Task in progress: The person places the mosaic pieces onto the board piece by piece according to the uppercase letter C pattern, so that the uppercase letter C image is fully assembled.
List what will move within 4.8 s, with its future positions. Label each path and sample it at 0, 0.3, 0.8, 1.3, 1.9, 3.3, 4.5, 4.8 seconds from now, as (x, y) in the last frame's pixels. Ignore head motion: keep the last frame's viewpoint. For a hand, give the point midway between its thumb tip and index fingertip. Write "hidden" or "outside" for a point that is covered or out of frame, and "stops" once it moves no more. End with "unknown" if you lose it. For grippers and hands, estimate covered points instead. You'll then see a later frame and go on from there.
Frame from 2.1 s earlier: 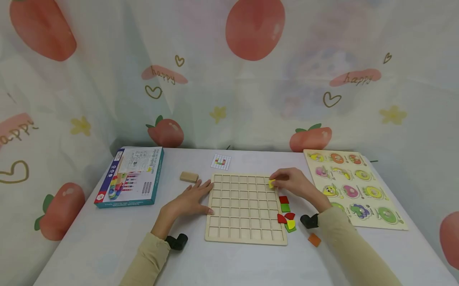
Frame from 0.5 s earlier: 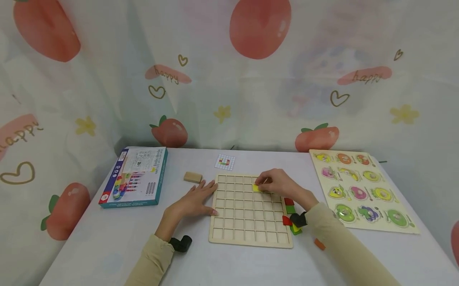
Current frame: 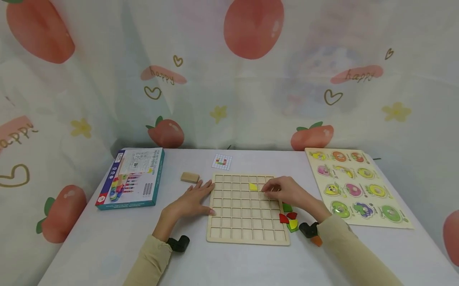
red square tile: (285, 199) (285, 199) (285, 199) (285, 199) (285, 198) (261, 187) (245, 186) (245, 187)
right hand: (272, 193) (276, 201) (284, 213) (292, 206) (293, 198) (270, 184) (254, 185) (259, 186)

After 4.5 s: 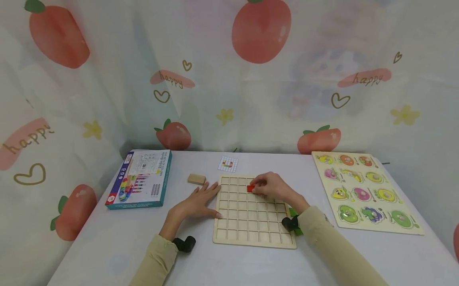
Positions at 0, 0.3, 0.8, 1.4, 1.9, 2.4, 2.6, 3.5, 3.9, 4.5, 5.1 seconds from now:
yellow quarter-circle tile: (307, 228) (307, 228) (307, 228) (307, 228) (307, 228) (309, 229) (311, 228) (286, 199) (269, 191) (252, 188) (243, 189)
right hand: (260, 187) (265, 188) (281, 193) (298, 199) (311, 216) (313, 230) (314, 229) (291, 199) (277, 190) (260, 185) (251, 186)

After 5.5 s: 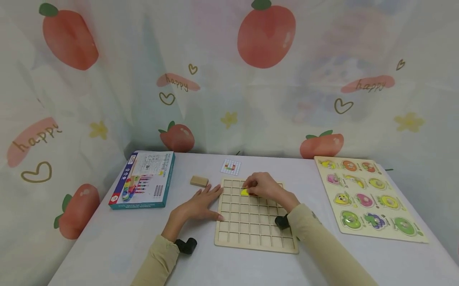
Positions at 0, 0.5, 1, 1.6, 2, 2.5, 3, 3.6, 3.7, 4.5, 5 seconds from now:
green square tile: (296, 216) (296, 216) (296, 216) (296, 216) (296, 214) (292, 206) (279, 200) (262, 198) (260, 198) (245, 198) (244, 200)
right hand: (254, 188) (269, 190) (290, 203) (302, 216) (304, 214) (298, 203) (286, 199) (271, 197) (269, 197) (254, 198) (258, 199)

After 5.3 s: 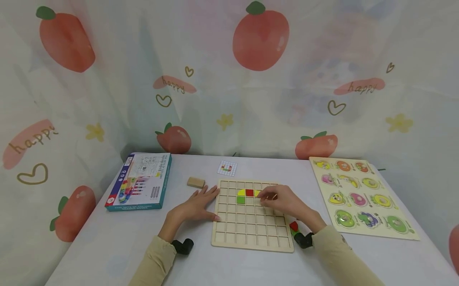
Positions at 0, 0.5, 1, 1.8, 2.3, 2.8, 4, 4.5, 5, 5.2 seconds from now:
green square tile: (294, 234) (294, 234) (294, 234) (297, 233) (297, 231) (290, 226) (250, 208) (242, 207) stops
right hand: (267, 200) (288, 209) (302, 222) (303, 233) (304, 230) (296, 220) (259, 208) (251, 208) stops

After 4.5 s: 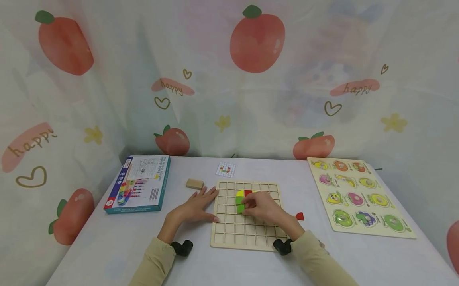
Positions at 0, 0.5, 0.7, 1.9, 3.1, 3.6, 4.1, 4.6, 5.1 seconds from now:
red quarter-circle tile: hidden hidden hidden (290, 223) (277, 212) (259, 211) (244, 215) (239, 217) (240, 218)
right hand: (250, 209) (249, 209) (253, 209) (297, 220) (284, 210) (265, 209) (251, 212) (245, 214) (253, 213)

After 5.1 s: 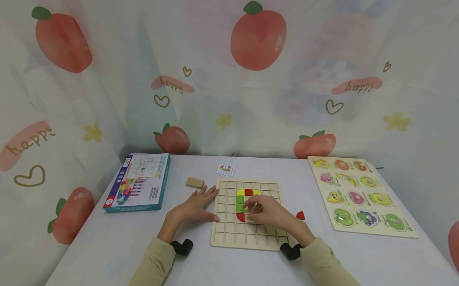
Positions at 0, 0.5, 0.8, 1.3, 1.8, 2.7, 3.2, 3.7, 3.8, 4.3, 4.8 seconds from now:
orange square tile: (320, 244) (320, 244) (320, 244) (320, 244) (320, 244) (315, 240) (292, 220) (272, 207) (268, 204) (259, 203) (251, 216)
right hand: (254, 212) (281, 206) (296, 204) (310, 216) (323, 236) (317, 234) (297, 216) (279, 205) (275, 203) (267, 203) (259, 216)

